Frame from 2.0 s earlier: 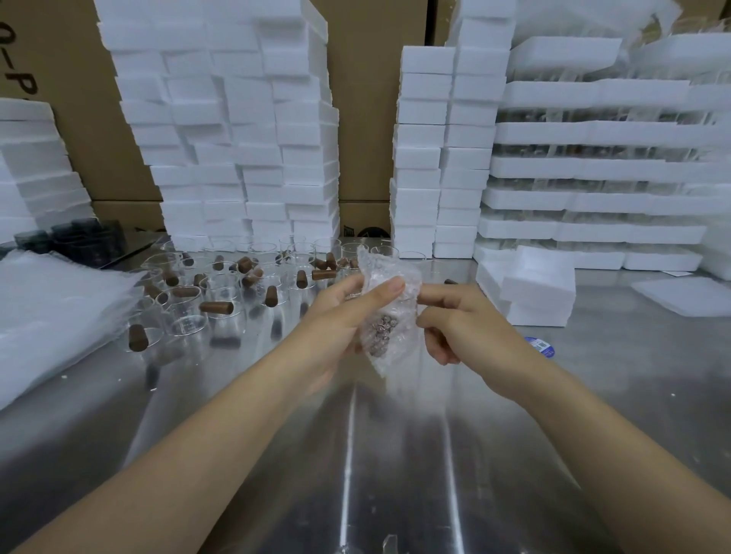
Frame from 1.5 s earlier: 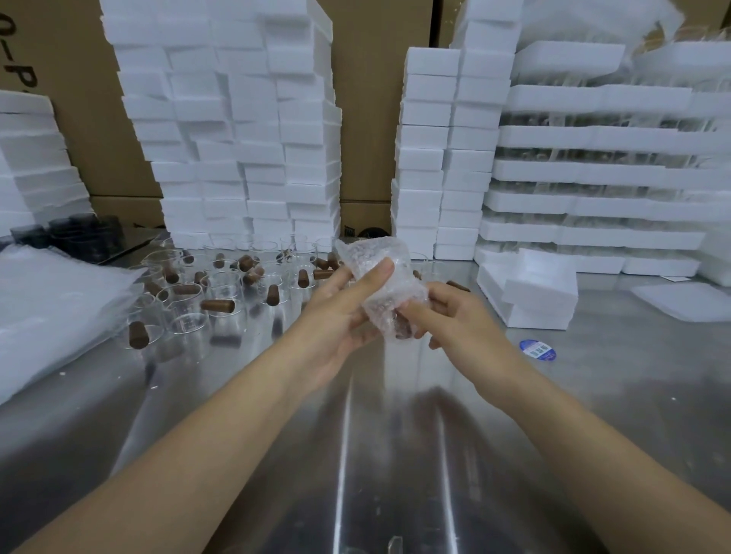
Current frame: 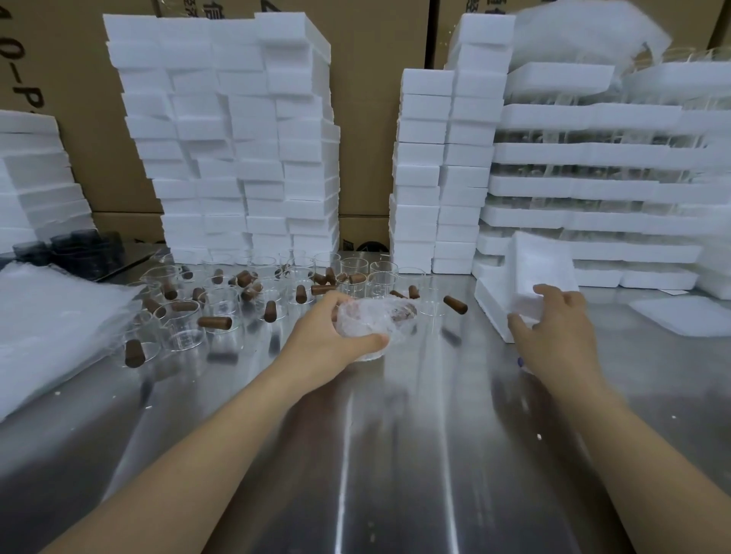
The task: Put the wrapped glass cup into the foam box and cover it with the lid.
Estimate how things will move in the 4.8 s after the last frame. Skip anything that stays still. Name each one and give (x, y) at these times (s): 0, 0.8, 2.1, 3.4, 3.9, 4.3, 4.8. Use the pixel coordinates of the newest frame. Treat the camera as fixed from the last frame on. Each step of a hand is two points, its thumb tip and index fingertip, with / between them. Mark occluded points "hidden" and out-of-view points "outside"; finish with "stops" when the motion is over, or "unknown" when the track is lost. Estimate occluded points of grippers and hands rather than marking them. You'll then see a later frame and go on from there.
bubble-wrapped glass cup with wooden handle: (375, 322) (384, 303) (394, 346) (398, 349) (398, 349) hidden hidden
white foam box base: (541, 274) (398, 370) (408, 377) (408, 377) (408, 377) (408, 377) (409, 389)
white foam box lid: (493, 300) (493, 300) (493, 300) (409, 268) (398, 303) (410, 331) (404, 350)
left hand: (388, 336)/(361, 310) (393, 325)/(372, 292) (398, 339)/(399, 322) (386, 319)/(344, 230) (373, 283)/(350, 261) (363, 297)/(357, 311) (371, 307)/(355, 304)
right hand: (513, 313)/(532, 290) (427, 343)/(459, 367) (452, 328)/(460, 331) (468, 284)/(458, 278) (456, 276)/(467, 241) (465, 297)/(458, 280) (448, 314)/(450, 311)

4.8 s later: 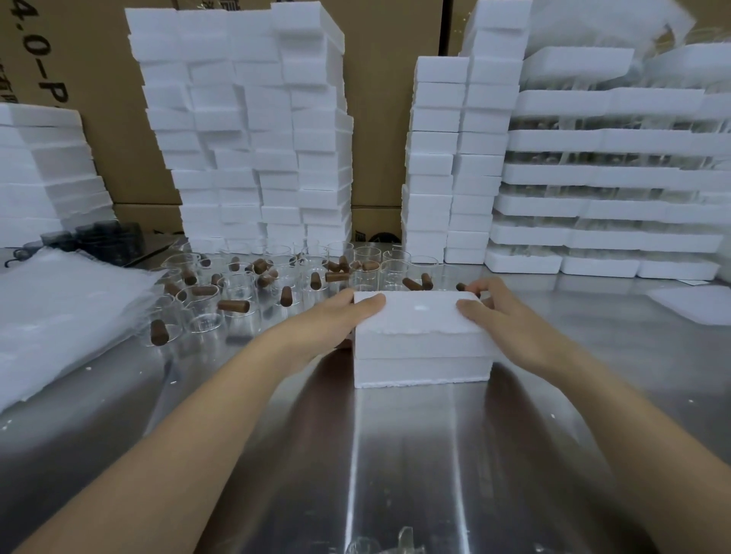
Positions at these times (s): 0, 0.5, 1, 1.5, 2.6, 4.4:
left hand: (386, 289)/(369, 288) (383, 292)/(389, 292) (394, 353)/(396, 289) (380, 366)/(396, 291) (378, 365)/(392, 287) unknown
right hand: (461, 298)/(463, 295) (463, 281)/(461, 296) (449, 299)/(446, 282) (455, 354)/(444, 292) (471, 370)/(452, 297) unknown

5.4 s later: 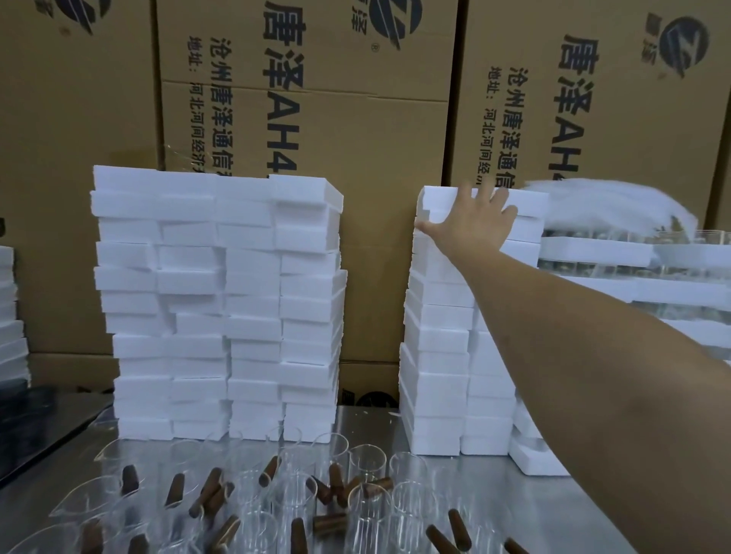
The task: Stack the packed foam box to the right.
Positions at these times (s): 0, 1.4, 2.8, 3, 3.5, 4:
white two-piece foam box: (305, 203) (305, 203) hidden hidden hidden (480, 364)

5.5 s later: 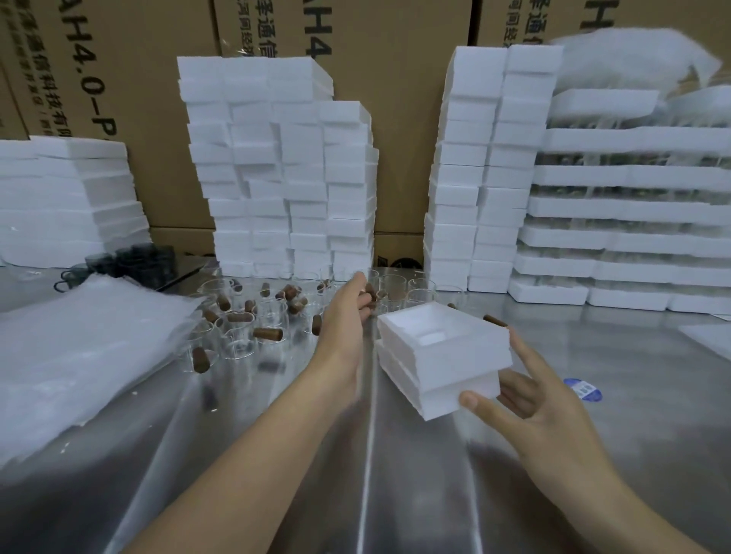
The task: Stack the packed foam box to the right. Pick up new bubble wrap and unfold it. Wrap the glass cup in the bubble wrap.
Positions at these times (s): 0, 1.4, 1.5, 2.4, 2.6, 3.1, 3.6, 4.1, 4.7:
white two-piece foam box: (441, 358) (457, 363) (468, 353) (585, 316) (572, 346) (573, 354) (574, 354) (578, 359) (578, 359)
clear bubble wrap sheet: hidden (82, 345) (81, 347) (370, 400) (386, 403) (387, 412) stops
glass cup with wooden handle: hidden hidden hidden hidden hidden hidden (380, 304) (397, 248) (438, 263)
left hand: (364, 274)/(373, 277) (129, 311)/(118, 327) (128, 314)/(113, 331) (409, 404)/(400, 411) (436, 397)/(434, 400) (373, 305)/(361, 296) (363, 306)/(363, 300) (368, 262)/(367, 253) (411, 297)/(409, 276)
right hand: (464, 402)/(500, 319) (457, 415)/(499, 319) (469, 403)/(522, 317) (561, 355)/(640, 297) (558, 379)/(623, 315) (564, 397)/(615, 332) (565, 396)/(602, 332) (624, 416)/(632, 323) (428, 298)/(397, 290)

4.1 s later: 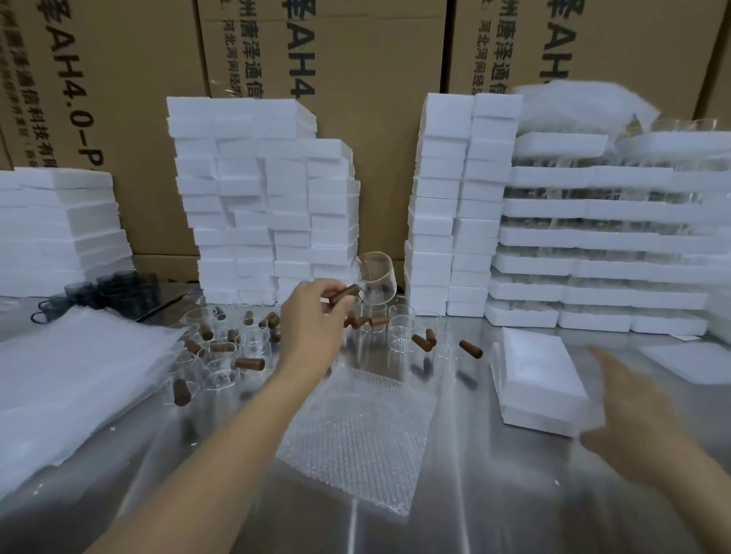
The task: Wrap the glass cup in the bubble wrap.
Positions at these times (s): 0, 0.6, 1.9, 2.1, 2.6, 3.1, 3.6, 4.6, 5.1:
glass cup with wooden handle: (376, 278) (411, 296) (425, 288) (388, 300) (414, 308) (412, 304) (410, 303) (423, 346) (412, 346)
left hand: (347, 293)/(346, 284) (386, 327)/(383, 308) (417, 342)/(443, 343) (424, 345)/(430, 347) (429, 357)/(427, 351) (425, 356)/(427, 355) (428, 356)/(427, 364) (423, 372)/(416, 315) (413, 367)/(406, 313)
right hand: (587, 436)/(591, 347) (400, 330)/(372, 323) (424, 326)/(418, 321) (425, 330)/(402, 326) (417, 336)/(391, 342) (415, 334)/(389, 341) (417, 335)/(389, 344) (451, 327)/(446, 337) (441, 335)/(433, 341)

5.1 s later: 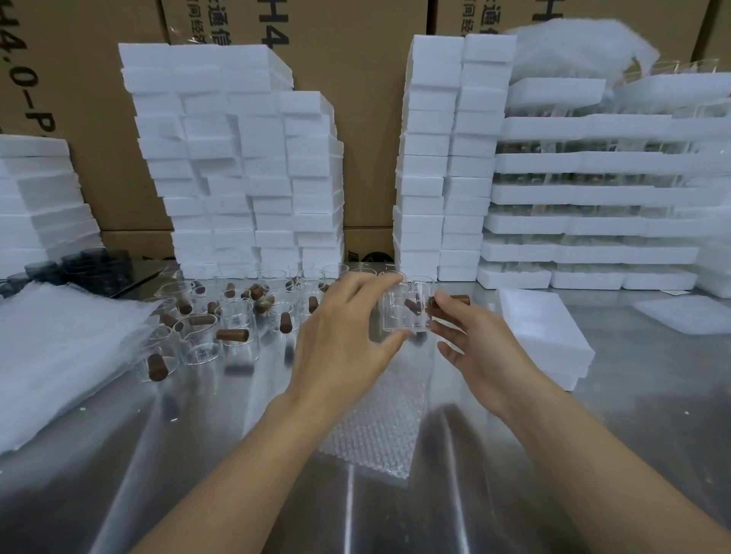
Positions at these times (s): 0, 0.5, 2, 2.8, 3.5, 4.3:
left hand: (408, 327)/(398, 270) (413, 329)/(394, 282) (401, 341)/(396, 282) (404, 341)/(394, 287) (408, 337)/(395, 278) (413, 343)/(396, 285)
right hand: (437, 294)/(428, 301) (433, 284)/(423, 294) (396, 342)/(399, 288) (398, 343)/(413, 294) (411, 339)/(424, 281) (405, 349)/(423, 304)

